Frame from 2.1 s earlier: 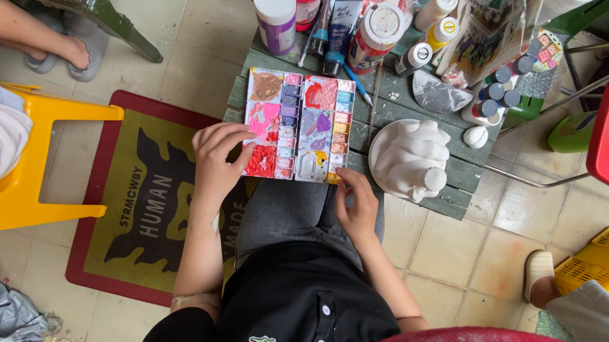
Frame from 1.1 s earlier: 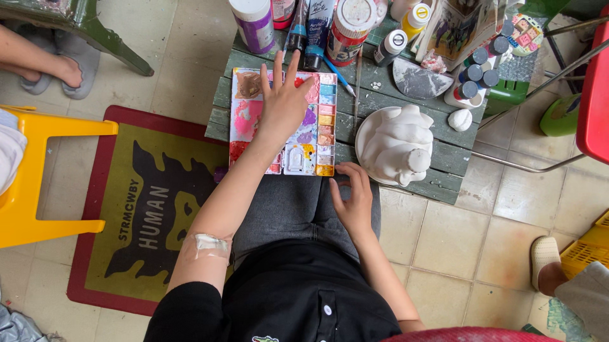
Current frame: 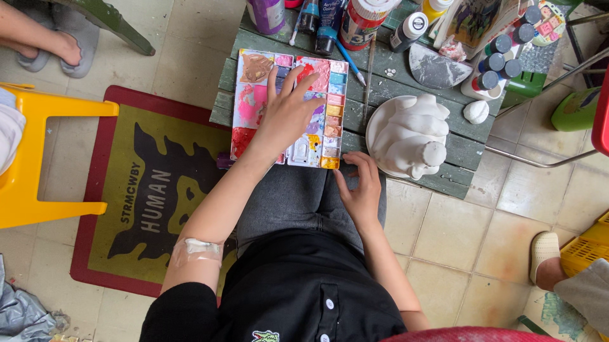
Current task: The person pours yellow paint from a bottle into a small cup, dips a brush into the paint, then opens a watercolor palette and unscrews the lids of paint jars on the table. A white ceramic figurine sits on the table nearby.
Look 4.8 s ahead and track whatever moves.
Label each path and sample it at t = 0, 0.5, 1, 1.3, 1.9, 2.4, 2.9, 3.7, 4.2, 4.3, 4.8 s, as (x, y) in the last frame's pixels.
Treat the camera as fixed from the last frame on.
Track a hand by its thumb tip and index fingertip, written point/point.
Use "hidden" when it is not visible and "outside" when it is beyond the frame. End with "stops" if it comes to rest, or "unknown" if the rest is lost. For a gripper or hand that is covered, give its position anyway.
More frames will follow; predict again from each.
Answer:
left hand: (310, 112)/(319, 104) (314, 110)/(319, 98) (312, 95)/(316, 90) (316, 100)/(316, 96) (316, 106)/(315, 99) (315, 107)/(313, 101) (314, 105)/(314, 101) (318, 101)/(316, 99) (316, 98)/(316, 89) (315, 100)/(316, 92) (279, 92)/(281, 84)
right hand: (337, 171)/(348, 157) (336, 170)/(347, 157) (335, 170)/(346, 157) (344, 182)/(362, 176) (367, 159)/(448, 162) (369, 159)/(448, 164) (369, 157)/(446, 162) (368, 158)/(442, 162) (367, 158)/(440, 159) (368, 159)/(440, 160) (368, 158)/(445, 155)

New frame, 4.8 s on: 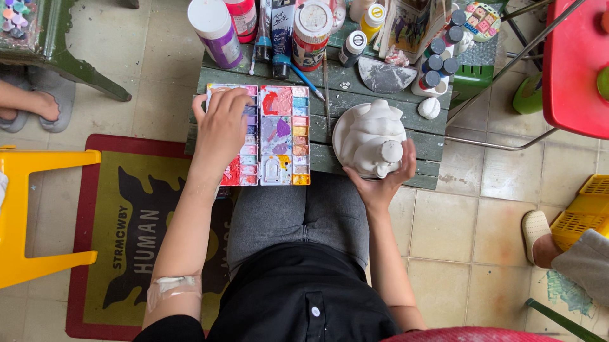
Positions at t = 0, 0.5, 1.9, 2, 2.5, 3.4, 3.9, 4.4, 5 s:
pink and white painted plaster ornament: hidden hidden (314, 11) (314, 11) (314, 11) (309, 29) (307, 14) outside (517, 51)
left hand: (249, 117)/(250, 109) (269, 130)/(265, 126) (263, 14)/outside (277, 31)/outside (316, 88)/(308, 31) (288, 60)/(288, 42) (283, 61)/(283, 44) (280, 47)/(279, 32) (409, 71)/(418, 52)
right hand: (344, 165)/(411, 151) (355, 161)/(421, 150) (400, 26)/outside outside outside (323, 57)/outside (318, 56)/outside (335, 33)/outside (482, 96)/(537, 19)

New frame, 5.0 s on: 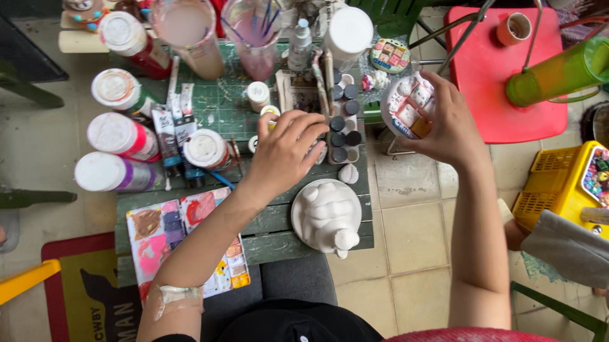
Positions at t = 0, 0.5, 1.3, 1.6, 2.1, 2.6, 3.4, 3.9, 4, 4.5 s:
pink and white painted plaster ornament: (411, 106) (400, 103) (393, 97) stops
red-labeled paint jar with stained white lid: (209, 150) (209, 150) (209, 150) (209, 150) (209, 150) (212, 151) (42, 219) (76, 205) (82, 205) (103, 191)
left hand: (319, 146)/(322, 129) (341, 156)/(348, 141) (352, 166)/(357, 156) (346, 167)/(352, 156) (327, 158)/(331, 144) (224, 145)/(205, 118) (89, 212)/(25, 184) (116, 203)/(65, 182) (121, 203)/(74, 179) (140, 192)/(95, 163)
right hand: (398, 143)/(422, 72) (376, 111)/(422, 87) (370, 97)/(412, 86) (369, 85)/(416, 81) (386, 79)/(431, 69) (352, 56)/(363, 30) (228, 141)/(215, 120) (163, 176)/(101, 148) (167, 175)/(107, 146) (167, 173)/(117, 143)

